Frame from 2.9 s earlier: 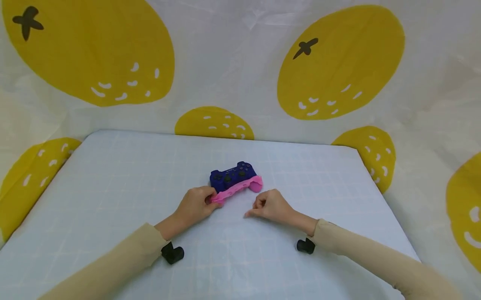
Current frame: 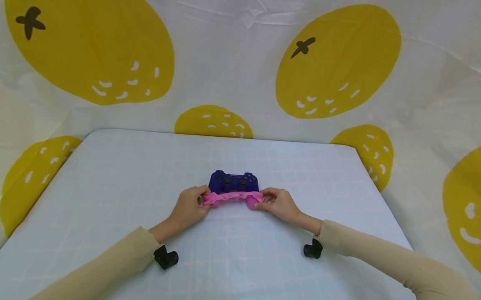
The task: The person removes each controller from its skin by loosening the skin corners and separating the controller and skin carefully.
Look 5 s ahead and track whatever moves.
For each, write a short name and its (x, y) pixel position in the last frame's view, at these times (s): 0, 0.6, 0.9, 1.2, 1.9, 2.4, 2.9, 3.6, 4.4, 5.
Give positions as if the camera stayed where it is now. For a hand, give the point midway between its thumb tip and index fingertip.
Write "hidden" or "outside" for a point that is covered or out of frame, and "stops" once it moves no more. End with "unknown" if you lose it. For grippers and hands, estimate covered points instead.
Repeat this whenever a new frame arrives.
pink silicone controller skin: (234, 196) (233, 198) (236, 201) (236, 205) (237, 207) (238, 209) (239, 208) (236, 215) (236, 212) (237, 216)
left hand: (210, 203) (206, 202) (215, 206) (215, 206) (218, 210) (219, 211) (220, 209) (222, 209) (226, 199) (241, 208)
right hand: (255, 203) (255, 210) (254, 212) (254, 214) (253, 212) (257, 214) (255, 215) (251, 210) (250, 198) (248, 203)

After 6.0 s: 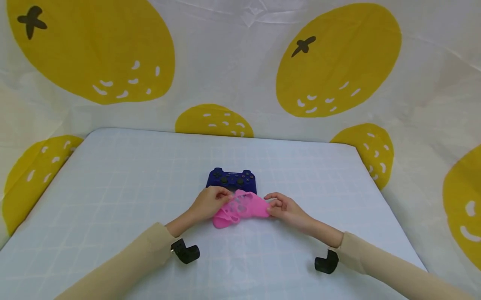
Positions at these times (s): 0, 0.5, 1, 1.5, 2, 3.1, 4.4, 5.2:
pink silicone controller skin: (240, 208) (243, 218) (245, 219) (243, 218) (240, 214) (240, 218) (293, 190) (289, 196)
left hand: (232, 200) (226, 203) (220, 213) (216, 214) (210, 219) (219, 210) (271, 181) (230, 170)
right hand: (264, 208) (271, 225) (240, 201) (233, 203) (236, 197) (261, 215) (309, 185) (302, 182)

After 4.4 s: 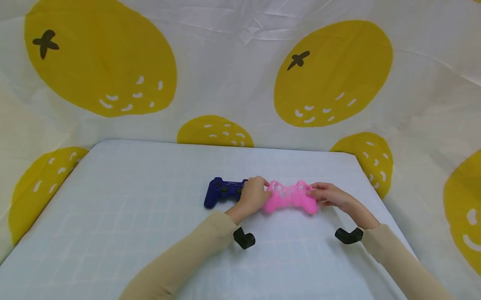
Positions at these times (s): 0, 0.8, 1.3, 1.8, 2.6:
left hand: (270, 189) (229, 178) (203, 186) (209, 188) (198, 191)
right hand: (308, 193) (301, 190) (259, 183) (249, 188) (239, 189)

